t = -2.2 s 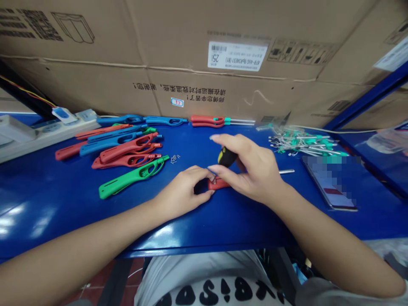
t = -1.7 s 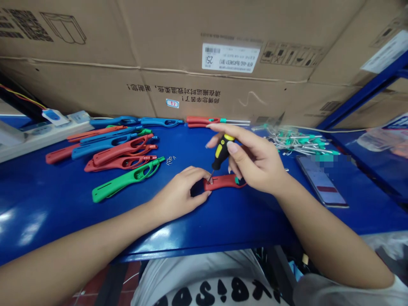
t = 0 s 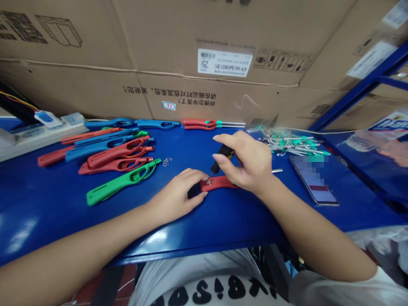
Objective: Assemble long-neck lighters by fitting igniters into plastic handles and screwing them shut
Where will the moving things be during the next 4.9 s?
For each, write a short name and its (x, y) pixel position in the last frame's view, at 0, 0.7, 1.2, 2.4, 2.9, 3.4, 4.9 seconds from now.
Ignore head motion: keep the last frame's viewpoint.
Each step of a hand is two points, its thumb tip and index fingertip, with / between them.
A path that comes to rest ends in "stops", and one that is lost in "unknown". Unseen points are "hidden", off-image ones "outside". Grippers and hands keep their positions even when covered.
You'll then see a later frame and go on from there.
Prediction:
black and yellow screwdriver: (221, 157) (217, 157) (213, 153) (218, 158) (211, 157) (210, 162) (264, 125)
left hand: (206, 192)/(210, 187) (206, 192)/(209, 187) (205, 193)/(210, 187) (206, 192)/(212, 183) (206, 193)/(211, 183) (207, 193)/(211, 187) (197, 179)/(205, 174)
right hand: (215, 158)/(210, 139) (212, 160)/(204, 139) (219, 151)/(201, 131) (209, 165)/(202, 147) (219, 158)/(199, 139) (206, 170)/(195, 155) (262, 126)/(260, 121)

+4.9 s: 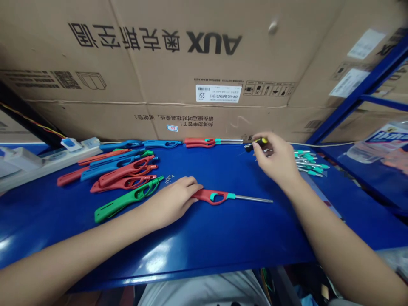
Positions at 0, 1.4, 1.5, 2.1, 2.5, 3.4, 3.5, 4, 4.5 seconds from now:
black and yellow screwdriver: (256, 144) (260, 150) (262, 150) (253, 159) stops
red long-neck lighter: (218, 197) (206, 150) stops
blue plastic handle half: (163, 143) (163, 143) (163, 143) (165, 142) (167, 143) (219, 193) (222, 194) (220, 167) (210, 208)
blue plastic handle half: (163, 145) (163, 145) (163, 145) (165, 144) (167, 145) (219, 195) (221, 197) (206, 193) (204, 192)
left hand: (196, 196)/(205, 190) (194, 153)/(196, 149) (195, 153)/(196, 149) (162, 145)/(163, 142) (170, 149)/(170, 146) (214, 202)/(214, 203) (215, 209)/(217, 204) (195, 201)/(196, 192) (198, 193)/(199, 191)
right hand: (255, 144)/(252, 140) (257, 151)/(254, 149) (259, 150)/(255, 149) (250, 161)/(247, 157) (249, 164)/(247, 160) (226, 198)/(224, 199) (230, 201)/(227, 200) (236, 164)/(239, 169) (225, 203)/(238, 202)

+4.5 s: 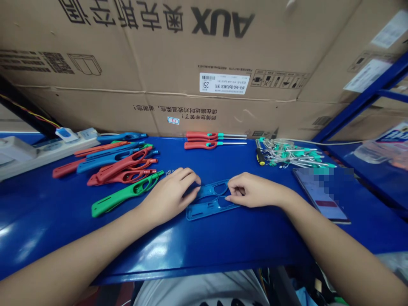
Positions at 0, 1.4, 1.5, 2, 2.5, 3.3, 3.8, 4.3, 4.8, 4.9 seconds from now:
metal igniter tube with wires: hidden (297, 129) (297, 127) (263, 139) (268, 136) (238, 183) (235, 178) (234, 186) (236, 204) (235, 204)
left hand: (199, 189)/(200, 187) (204, 208)/(206, 199) (203, 209)/(204, 199) (198, 209)/(200, 201) (198, 210)/(201, 201) (202, 208)/(195, 194) (200, 192)/(202, 188) (202, 190)/(206, 186) (207, 203)/(206, 201) (208, 204)/(207, 201)
right hand: (227, 201)/(241, 200) (294, 134)/(291, 131) (294, 130)/(291, 127) (259, 144)/(256, 142) (263, 140)/(260, 138) (228, 190)/(225, 187) (227, 184)/(223, 184) (233, 193)/(223, 189) (236, 206)/(238, 206) (237, 207)/(240, 207)

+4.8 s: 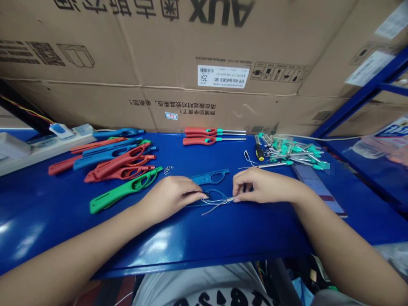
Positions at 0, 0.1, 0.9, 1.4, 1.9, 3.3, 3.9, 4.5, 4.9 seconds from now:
blue plastic handle half: (207, 198) (207, 199) (204, 198) (206, 195) (206, 194) (209, 196) (208, 192) stops
metal igniter tube with wires: (235, 199) (234, 199) (234, 199) (233, 196) (225, 196) (223, 195) (226, 193) (226, 193) (229, 191)
left hand: (206, 199)/(206, 196) (207, 200)/(206, 197) (199, 197)/(206, 197) (199, 193)/(203, 194) (202, 192)/(204, 193) (204, 208)/(205, 192) (199, 201)/(211, 198) (198, 201)/(213, 198) (201, 203)/(211, 197)
right hand: (235, 201)/(237, 201) (236, 202)/(239, 202) (238, 199)/(240, 202) (235, 199)/(234, 196) (219, 199)/(221, 200) (221, 195)/(222, 198) (222, 198)/(222, 195) (223, 196)/(224, 197) (219, 197)/(217, 196)

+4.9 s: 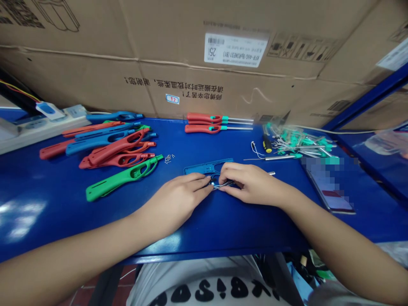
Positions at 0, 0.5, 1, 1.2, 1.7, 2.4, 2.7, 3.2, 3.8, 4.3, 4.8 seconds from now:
left hand: (204, 195)/(215, 188) (203, 192)/(213, 187) (201, 196)/(214, 192) (200, 196)/(212, 191) (200, 197)/(213, 191) (198, 195)/(211, 188) (196, 194)/(210, 188) (198, 198)/(209, 190) (197, 196)/(216, 187) (199, 200)/(212, 190) (198, 194)/(211, 190)
right hand: (223, 189)/(221, 188) (222, 189)/(219, 191) (222, 184)/(219, 188) (223, 185)/(221, 187) (223, 187)/(224, 191) (233, 183)/(225, 187) (226, 184)/(223, 186) (229, 178)/(228, 180) (229, 182)/(227, 187) (231, 187)/(223, 190) (222, 188)/(223, 188)

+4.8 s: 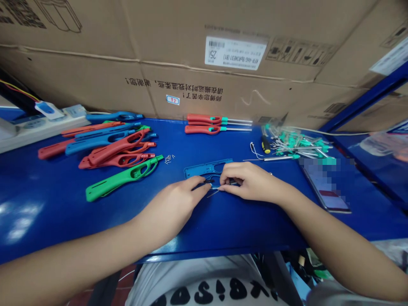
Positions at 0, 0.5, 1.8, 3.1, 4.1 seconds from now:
left hand: (199, 194)/(211, 190) (199, 190)/(207, 182) (204, 194)/(209, 192) (201, 194)/(217, 192) (201, 192)/(216, 190)
right hand: (222, 188)/(223, 188) (220, 184)/(220, 187) (220, 188)/(218, 189) (232, 189)/(224, 195) (238, 169)/(228, 167)

